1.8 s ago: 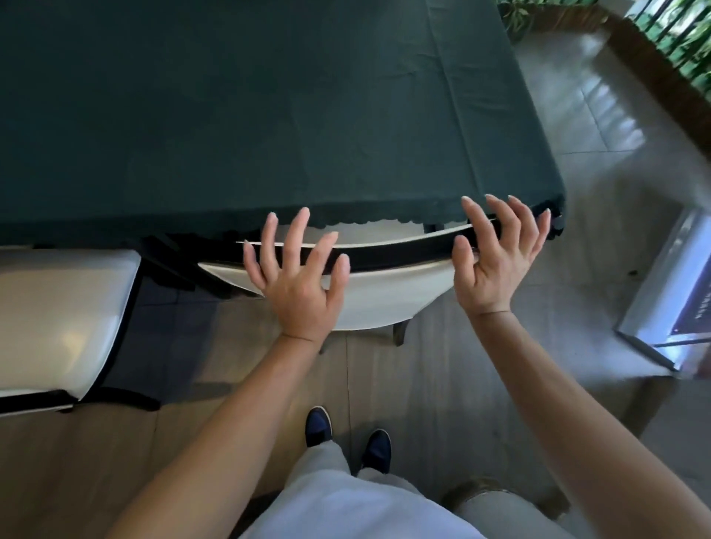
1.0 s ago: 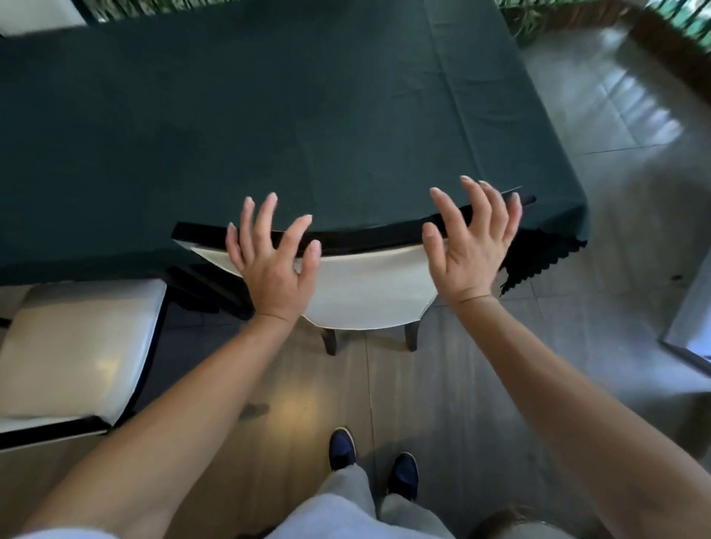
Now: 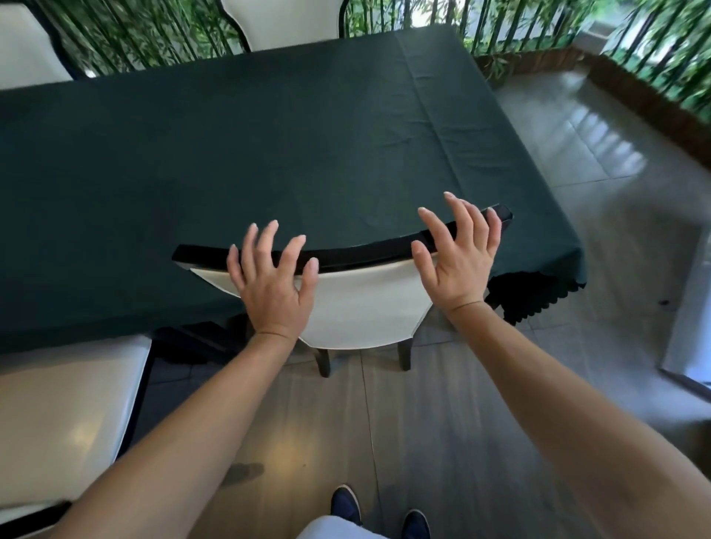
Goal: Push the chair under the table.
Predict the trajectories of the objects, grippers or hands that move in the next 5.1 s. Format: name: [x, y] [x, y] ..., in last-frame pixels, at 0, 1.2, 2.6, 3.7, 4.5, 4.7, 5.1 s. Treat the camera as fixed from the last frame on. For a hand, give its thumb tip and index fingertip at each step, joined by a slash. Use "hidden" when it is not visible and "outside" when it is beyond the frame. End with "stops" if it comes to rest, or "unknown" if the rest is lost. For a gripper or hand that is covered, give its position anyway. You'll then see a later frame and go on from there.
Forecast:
white chair with black frame: [358, 300] [331, 316] stops
left hand: [304, 254]/[293, 238] outside unknown
right hand: [421, 232]/[429, 208] [132, 200]/[122, 97] outside unknown

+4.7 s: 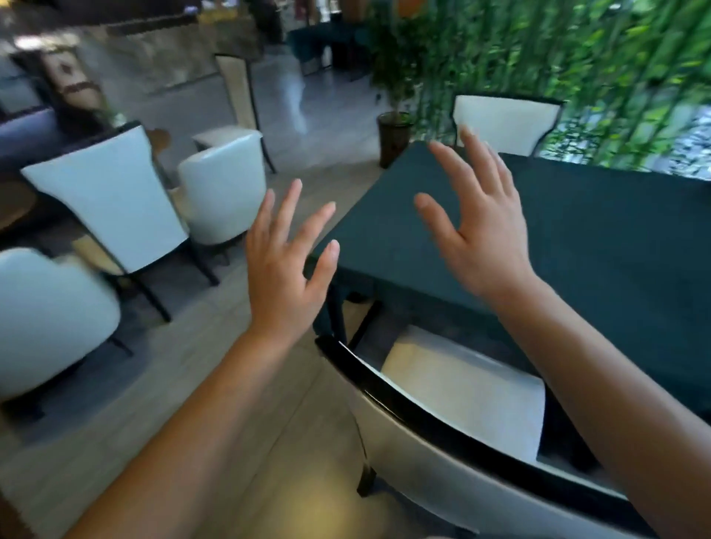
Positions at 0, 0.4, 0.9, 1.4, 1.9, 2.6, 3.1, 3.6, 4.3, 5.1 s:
white chair with black frame: [455, 450] [455, 450] [455, 450] [455, 450] [423, 444] [426, 419] [442, 412] [459, 404] [471, 388] [451, 352]
left hand: [331, 239]/[325, 205] [378, 293]/[387, 260] [391, 384]/[392, 357] [385, 378]/[385, 361] [376, 355]/[385, 339] [392, 326]/[399, 305] [413, 319]/[422, 303] [437, 306]/[439, 297] [463, 286]/[465, 273] [441, 245]/[443, 231]
right hand: [424, 192]/[439, 144] [502, 310]/[532, 266] [505, 453]/[521, 425] [529, 478]/[553, 444] [520, 455]/[538, 427] [525, 399]/[546, 380] [560, 387]/[566, 383] [577, 360]/[582, 352] [598, 328]/[603, 319] [554, 285]/[562, 275]

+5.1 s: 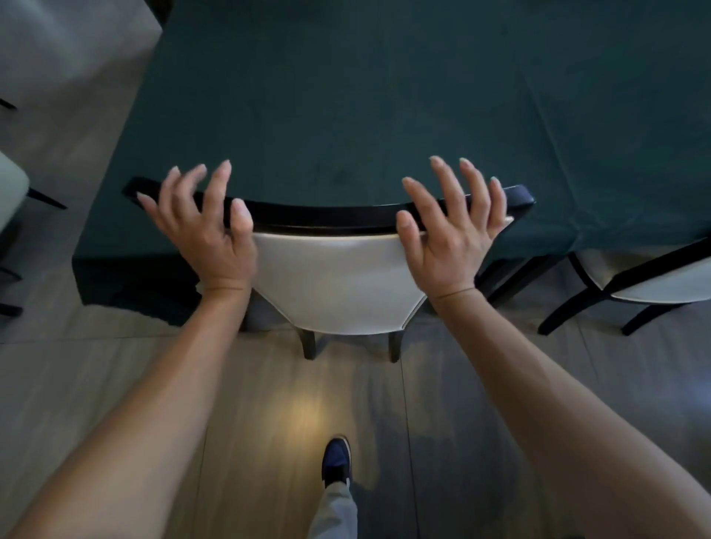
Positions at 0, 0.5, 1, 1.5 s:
white chair with black frame: [339, 280] [341, 261] [349, 259] [344, 254]
left hand: [227, 196]/[223, 167] [248, 180]/[243, 157] [274, 180]/[271, 161] [282, 180]/[280, 166]
right hand: [413, 204]/[420, 180] [421, 182]/[429, 166] [442, 176]/[451, 159] [442, 176]/[455, 155]

